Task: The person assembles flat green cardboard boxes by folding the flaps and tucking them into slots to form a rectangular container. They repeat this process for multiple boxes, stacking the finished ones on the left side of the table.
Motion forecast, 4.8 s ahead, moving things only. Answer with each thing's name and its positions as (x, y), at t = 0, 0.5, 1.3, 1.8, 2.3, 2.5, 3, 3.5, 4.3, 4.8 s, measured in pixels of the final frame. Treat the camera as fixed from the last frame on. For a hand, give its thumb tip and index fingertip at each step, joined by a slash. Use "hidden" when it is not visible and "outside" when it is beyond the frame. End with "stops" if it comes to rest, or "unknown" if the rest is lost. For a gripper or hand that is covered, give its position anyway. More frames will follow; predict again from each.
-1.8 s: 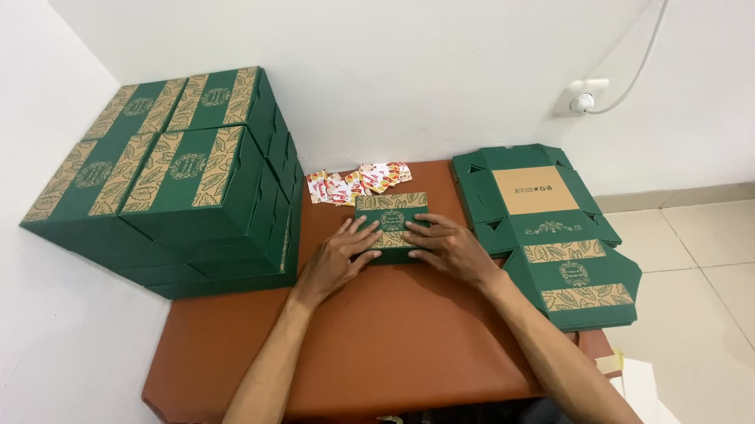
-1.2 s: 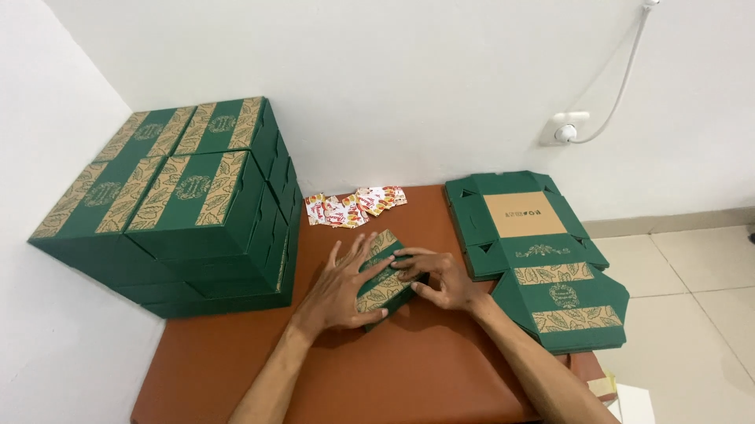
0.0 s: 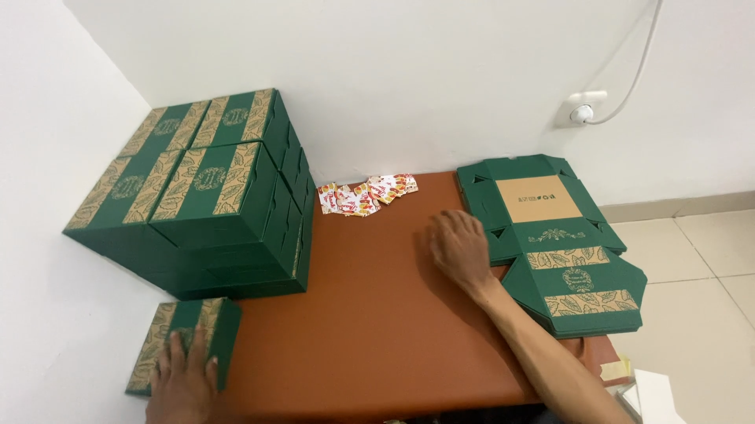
green foldable cardboard box blank with brown inside: (552, 237) (552, 237) (559, 230) (550, 229) (528, 216) (502, 210) (436, 232) (403, 213) (397, 219) (397, 221)
left hand: (213, 355)/(198, 327) (286, 327)/(268, 288) (379, 253)/(384, 244) (385, 261)/(388, 250) (382, 261)/(387, 252) (388, 258)/(386, 229) (388, 249)/(371, 212) (375, 243)/(357, 215) (380, 260)/(382, 252) (386, 279)/(386, 255)
right hand: (430, 235)/(431, 214) (469, 240)/(485, 217) (509, 249)/(498, 229) (499, 239)/(501, 221) (520, 195)/(514, 177) (549, 193)/(557, 166) (506, 210)/(520, 195) (451, 221)/(471, 192) (431, 254)/(422, 251) (430, 273)/(424, 255)

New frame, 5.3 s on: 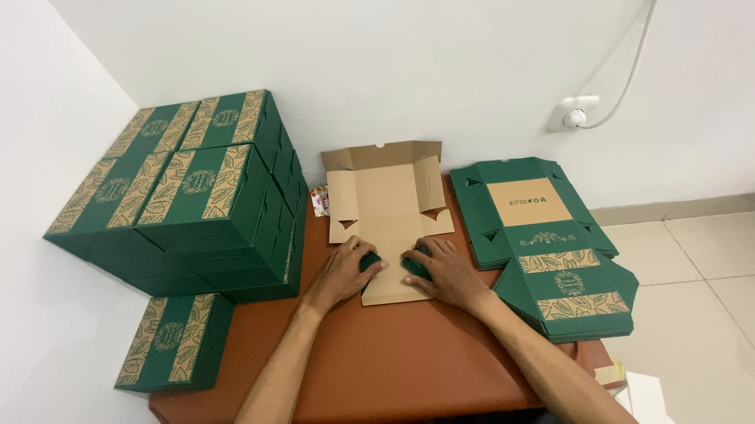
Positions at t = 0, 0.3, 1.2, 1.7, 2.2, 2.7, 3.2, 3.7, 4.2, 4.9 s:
green foldable cardboard box blank with brown inside: (389, 224) (390, 225) (389, 223) (390, 224) (388, 224) (389, 237) (389, 241) (389, 240) (388, 238) (383, 225)
left hand: (384, 263)/(378, 257) (346, 261)/(357, 261) (401, 286)/(384, 280) (362, 249)/(338, 224) (366, 258)/(378, 239) (369, 270)/(375, 251) (375, 267)/(379, 250) (350, 257)/(347, 225) (381, 323)/(387, 312) (354, 234)/(306, 202)
right hand: (404, 277)/(405, 256) (434, 260)/(431, 245) (404, 278)/(415, 264) (420, 244)/(441, 221) (423, 248)/(415, 215) (433, 239)/(434, 211) (414, 256)/(409, 250) (416, 257)/(398, 228) (427, 251)/(432, 248) (438, 237)/(438, 237)

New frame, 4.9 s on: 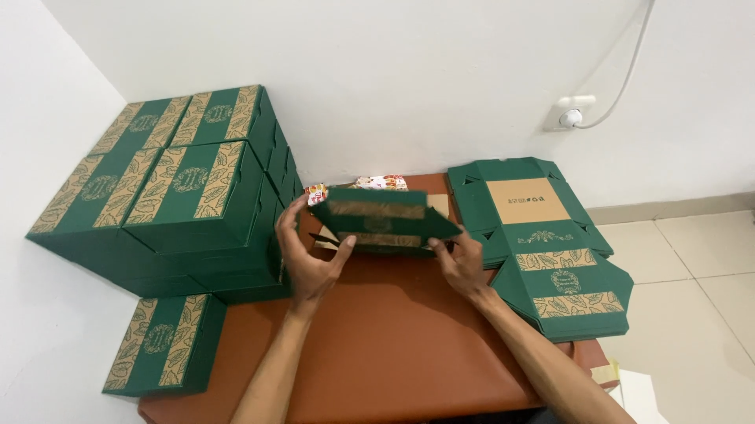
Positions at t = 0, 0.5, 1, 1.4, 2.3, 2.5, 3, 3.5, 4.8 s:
green foldable cardboard box blank with brown inside: (380, 226) (386, 235) (384, 241) (390, 254) (387, 276) (386, 276) (382, 289) (388, 292) (386, 274)
left hand: (351, 236)/(302, 202) (361, 250)/(325, 212) (361, 252)/(335, 222) (332, 270)/(366, 267) (388, 290)/(385, 279) (383, 282)/(379, 279) (374, 298)/(377, 279) (366, 288)/(396, 266) (404, 305)/(411, 275)
right hand: (435, 238)/(435, 238) (423, 240)/(453, 202) (422, 252)/(445, 205) (437, 255)/(428, 255) (421, 272)/(399, 263) (409, 268)/(406, 259) (394, 312)/(388, 309) (413, 287)/(403, 249) (437, 240)/(436, 230)

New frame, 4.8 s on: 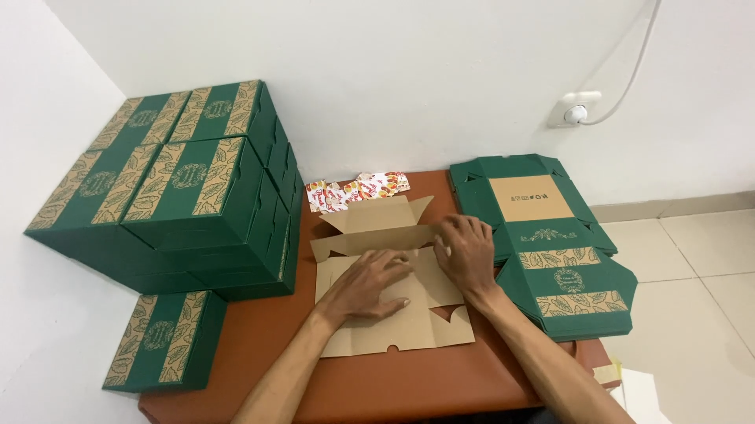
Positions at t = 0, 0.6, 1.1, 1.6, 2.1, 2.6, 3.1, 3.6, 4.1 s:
green foldable cardboard box blank with brown inside: (387, 271) (385, 269) (388, 271) (386, 260) (388, 257) (390, 249) stops
left hand: (405, 302)/(412, 273) (395, 269)/(392, 247) (354, 231)/(343, 240) (355, 248)/(348, 226) (401, 278)/(396, 252) (401, 272)/(397, 247) (349, 237)/(343, 241) (352, 229)/(359, 225) (380, 280)/(383, 256)
right hand: (438, 237)/(438, 227) (428, 239)/(427, 218) (428, 242)/(427, 234) (438, 243)/(430, 205) (430, 246)/(428, 237) (424, 242)/(415, 238) (410, 270)/(403, 256) (410, 273)/(404, 257) (416, 276)/(404, 259)

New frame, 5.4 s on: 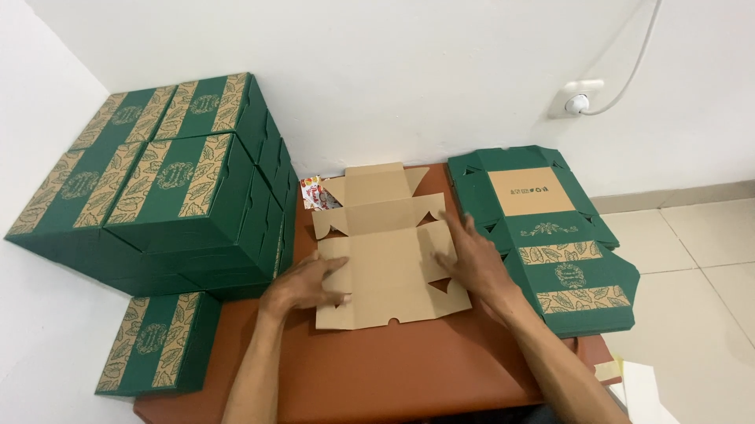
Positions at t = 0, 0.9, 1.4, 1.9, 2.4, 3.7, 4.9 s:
green foldable cardboard box blank with brown inside: (383, 244) (382, 244) (379, 244) (384, 231) (383, 231) (386, 249) (428, 203)
left hand: (347, 303)/(349, 261) (367, 323)/(371, 282) (359, 326)/(376, 293) (337, 255)/(331, 243) (392, 266)/(394, 237) (411, 315)/(408, 290) (356, 244)/(366, 239)
right hand: (441, 254)/(441, 210) (381, 280)/(367, 256) (394, 284)/(417, 292) (414, 249)/(421, 243) (410, 260)/(410, 249) (422, 231)/(420, 207) (419, 241)/(411, 236)

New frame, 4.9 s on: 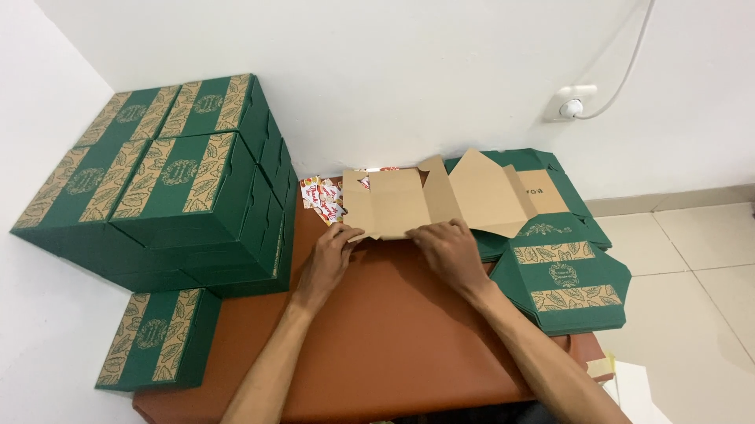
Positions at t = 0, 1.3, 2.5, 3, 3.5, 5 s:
green foldable cardboard box blank with brown inside: (427, 203) (432, 222) (431, 220) (426, 221) (423, 221) (380, 227)
left hand: (356, 242)/(366, 237) (389, 262)/(377, 259) (383, 256)/(380, 254) (388, 260)/(384, 257) (389, 262)/(386, 258) (339, 271)/(360, 240)
right hand: (417, 239)/(410, 235) (400, 256)/(396, 254) (474, 268)/(453, 258) (427, 245)/(426, 240) (419, 255)/(423, 247) (452, 224)/(435, 225)

